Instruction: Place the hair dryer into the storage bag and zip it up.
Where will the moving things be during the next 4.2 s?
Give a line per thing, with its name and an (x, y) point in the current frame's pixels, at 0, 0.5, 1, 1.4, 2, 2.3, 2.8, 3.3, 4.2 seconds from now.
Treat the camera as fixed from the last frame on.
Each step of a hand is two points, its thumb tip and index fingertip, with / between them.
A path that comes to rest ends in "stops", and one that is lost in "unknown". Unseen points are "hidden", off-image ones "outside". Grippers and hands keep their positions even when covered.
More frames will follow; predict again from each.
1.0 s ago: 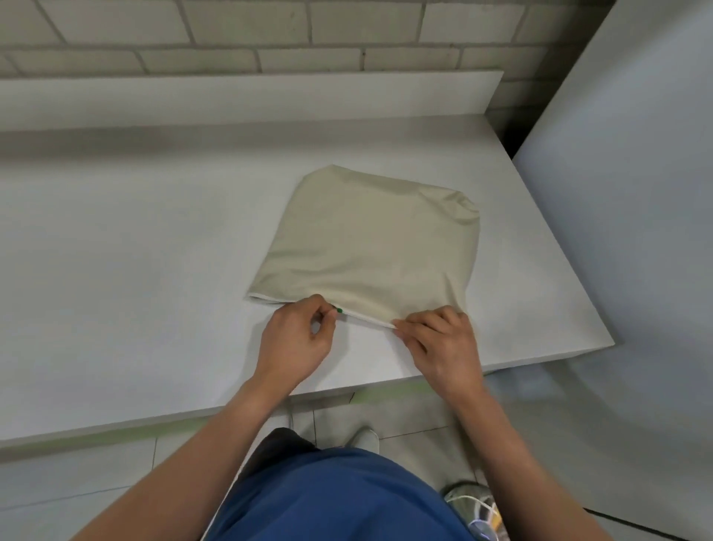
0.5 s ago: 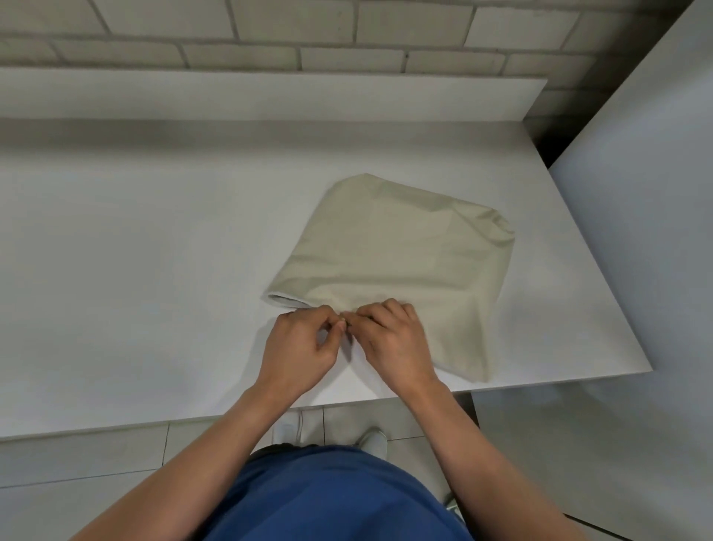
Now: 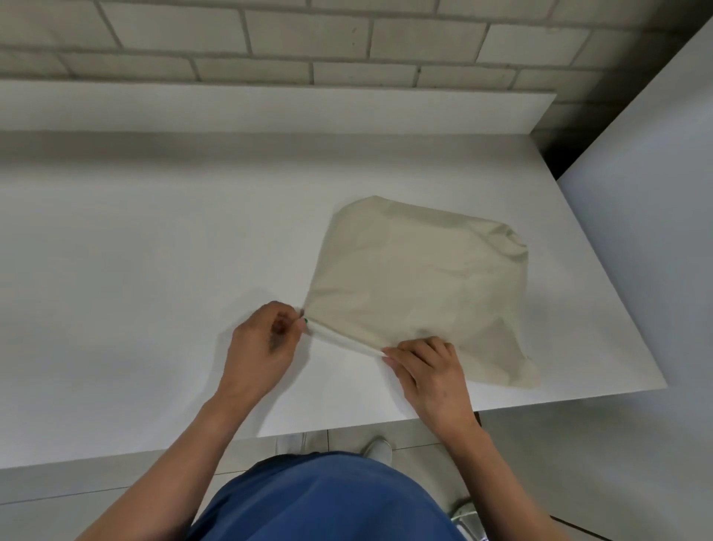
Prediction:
beige fabric zippered storage bag: (418, 284) (411, 280) (412, 279) (416, 279) (431, 278) (437, 289) (444, 280) (446, 274) (436, 141)
left hand: (302, 326)/(299, 321) (318, 314)/(320, 316) (333, 286)/(326, 285) (362, 289)/(323, 247) (374, 270)/(354, 251) (383, 279)/(362, 273) (369, 265)/(362, 272) (385, 287)/(373, 275) (388, 157)/(377, 147)
right hand: (395, 353)/(392, 349) (468, 376)/(462, 354) (501, 334)/(502, 322) (494, 335)/(517, 299) (516, 308)/(516, 299) (527, 288)/(524, 285) (478, 359)/(522, 292) (514, 306)/(533, 271) (488, 157)/(499, 138)

